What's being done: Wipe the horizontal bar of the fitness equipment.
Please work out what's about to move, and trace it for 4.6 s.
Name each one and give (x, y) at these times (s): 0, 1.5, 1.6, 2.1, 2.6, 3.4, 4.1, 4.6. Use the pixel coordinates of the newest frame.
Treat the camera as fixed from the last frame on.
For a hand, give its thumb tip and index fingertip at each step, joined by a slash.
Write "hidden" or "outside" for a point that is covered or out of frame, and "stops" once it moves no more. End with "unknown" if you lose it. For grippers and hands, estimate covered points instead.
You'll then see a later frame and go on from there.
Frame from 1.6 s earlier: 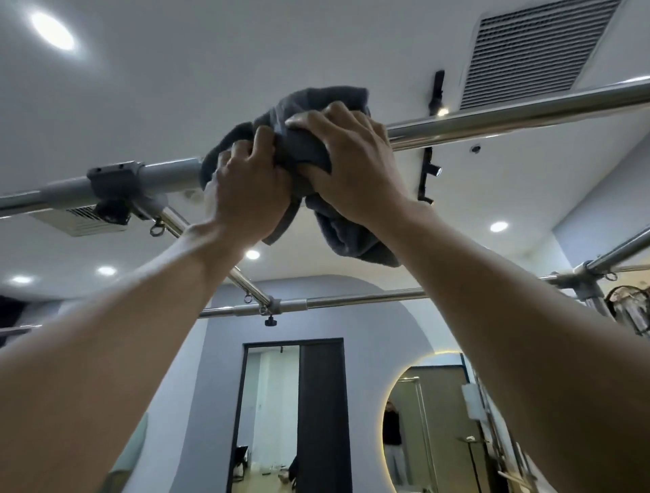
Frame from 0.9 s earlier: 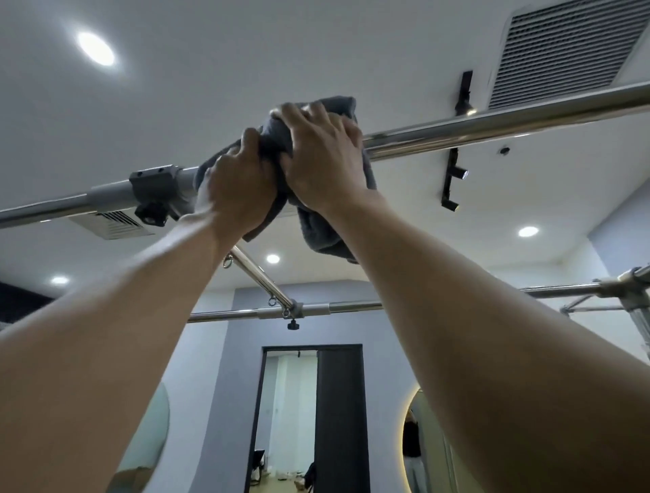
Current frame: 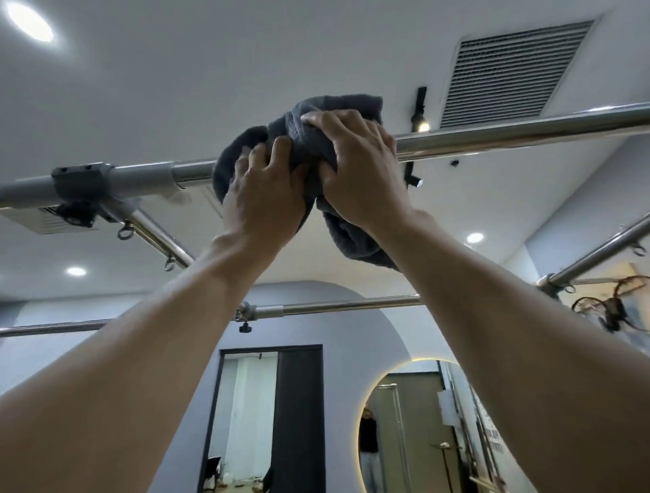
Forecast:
gray towel: (307, 163) (505, 139) (436, 148) (214, 178) (2, 180) outside outside outside
left hand: (301, 162)/(286, 151) (503, 137)/(477, 107) (433, 149)/(410, 112) (208, 186)/(198, 140) outside outside outside outside
right hand: (323, 161)/(310, 115) (524, 138)/(530, 86) (452, 145)/(458, 92) (220, 176)/(219, 125) (15, 182)/(33, 129) outside outside outside

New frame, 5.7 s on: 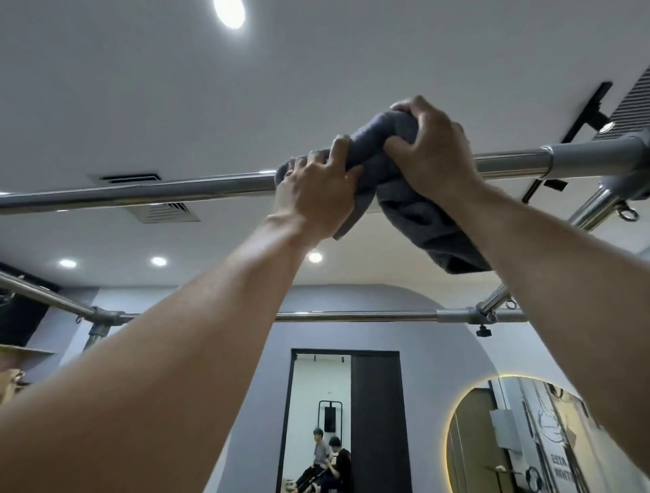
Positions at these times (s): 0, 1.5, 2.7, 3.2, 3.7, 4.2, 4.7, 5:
gray towel: (381, 178) (289, 186) (305, 193) (276, 217) (264, 216) (234, 218) (240, 216) (225, 226)
left hand: (356, 166)/(341, 138) (274, 182)/(278, 154) (318, 211)/(315, 157) (274, 181)/(273, 145) (260, 200)/(258, 150) (222, 205)/(231, 168) (227, 182)/(227, 147) (203, 203)/(201, 171)
right hand: (390, 138)/(392, 108) (287, 180)/(301, 135) (323, 201)/(324, 144) (294, 167)/(303, 138) (271, 176)/(270, 147) (254, 187)/(248, 162) (267, 168)/(261, 145) (249, 184)/(239, 155)

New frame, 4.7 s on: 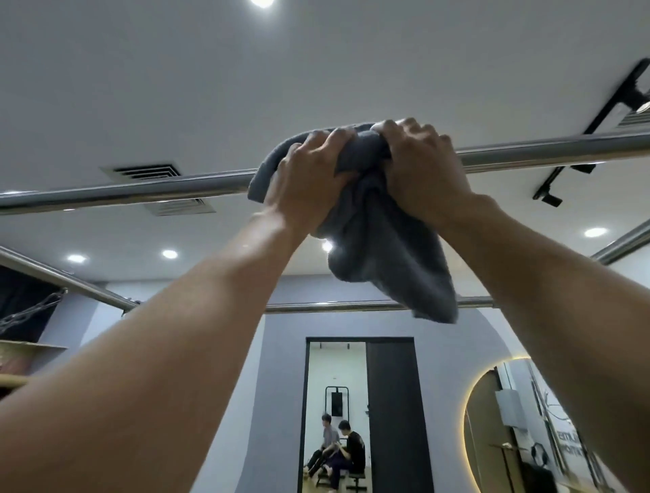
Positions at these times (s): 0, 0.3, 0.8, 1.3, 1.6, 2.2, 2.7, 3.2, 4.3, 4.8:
gray towel: (361, 203) (348, 214) (301, 208) (247, 211) (239, 213) (189, 186) (176, 189) (144, 193) (83, 202) (77, 202)
left hand: (358, 167)/(353, 129) (335, 190)/(322, 156) (285, 180)/(289, 144) (255, 220)/(224, 148) (250, 246)/(218, 154) (163, 184)/(182, 140) (151, 176)/(158, 141) (121, 184)/(117, 155) (67, 211)/(72, 180) (55, 191)/(61, 155)
right hand: (395, 151)/(384, 127) (377, 168)/(364, 137) (338, 161)/(327, 138) (263, 169)/(250, 144) (246, 159)/(239, 146) (201, 195)/(222, 144) (200, 176)/(195, 143) (156, 180)/(149, 151) (93, 211)/(100, 174) (62, 185)/(91, 163)

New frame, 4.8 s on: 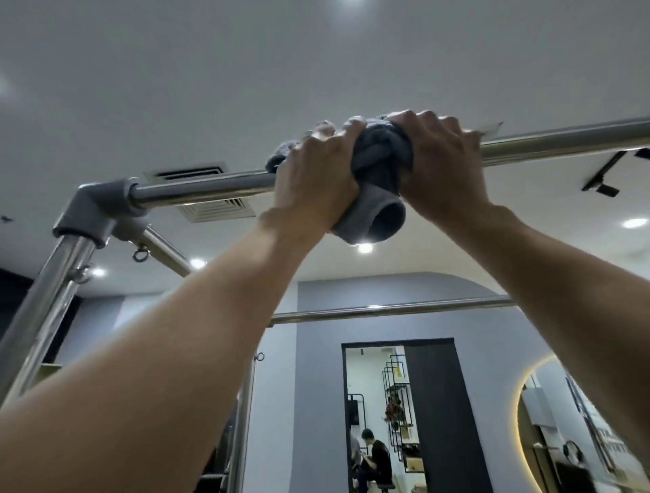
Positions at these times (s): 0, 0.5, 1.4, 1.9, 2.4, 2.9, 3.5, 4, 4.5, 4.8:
gray towel: (371, 173) (247, 188) (234, 192) (388, 169) outside outside outside (472, 155) (245, 183) (167, 190)
left hand: (352, 158)/(359, 114) (225, 174)/(231, 133) (219, 201)/(209, 146) (392, 185)/(370, 131) outside outside outside (461, 173)/(460, 126) (221, 186)/(231, 143) (131, 196)/(154, 148)
right hand: (386, 147)/(390, 124) (277, 164)/(272, 139) (262, 186)/(242, 144) (409, 172)/(400, 133) outside outside outside (484, 176)/(485, 122) (275, 190)/(263, 146) (187, 187)/(179, 159)

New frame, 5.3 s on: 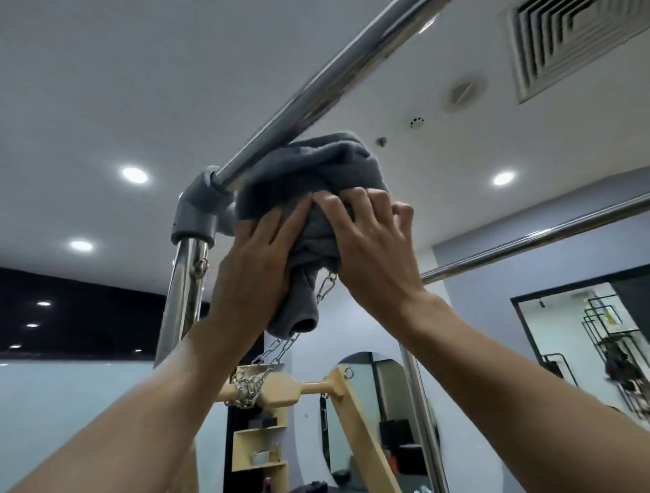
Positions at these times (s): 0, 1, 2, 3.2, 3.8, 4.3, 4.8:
gray towel: (310, 219) (297, 257) (292, 262) (323, 276) (343, 278) (354, 289) (366, 293)
left hand: (307, 252)/(300, 197) (281, 247)/(295, 223) (286, 245)/(263, 226) (272, 236)/(288, 224) (293, 247)/(307, 238) (303, 253)/(307, 238) (306, 259)/(312, 243)
right hand: (332, 237)/(326, 193) (313, 262)/(305, 229) (303, 252)/(292, 228) (329, 261)/(318, 248) (342, 253)/(340, 249) (347, 271)/(347, 259) (363, 274)/(362, 265)

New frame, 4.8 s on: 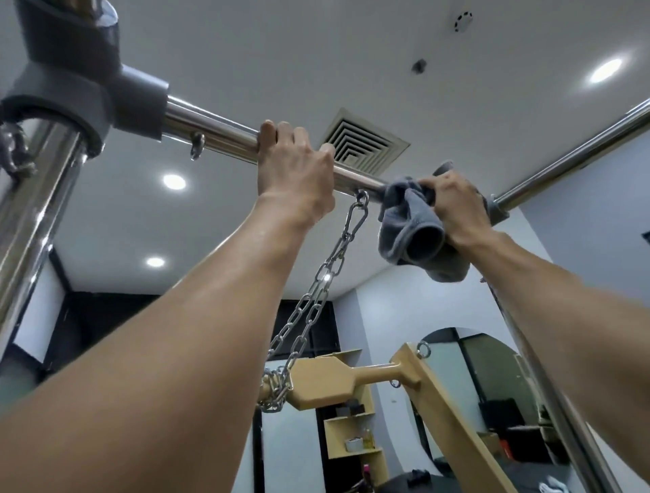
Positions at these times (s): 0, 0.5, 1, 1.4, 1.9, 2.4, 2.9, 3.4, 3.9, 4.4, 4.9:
gray towel: (425, 224) (418, 221) (390, 193) (319, 162) (329, 218) hidden hidden hidden hidden hidden hidden
left hand: (313, 177)/(319, 156) (317, 172)/(318, 157) (351, 153)/(326, 154) (297, 192)/(277, 93) (294, 158)/(305, 111) unknown
right hand: (415, 194)/(410, 183) (409, 205)/(409, 182) (386, 172)/(370, 151) (302, 124)/(294, 106) (320, 187)/(312, 132) unknown

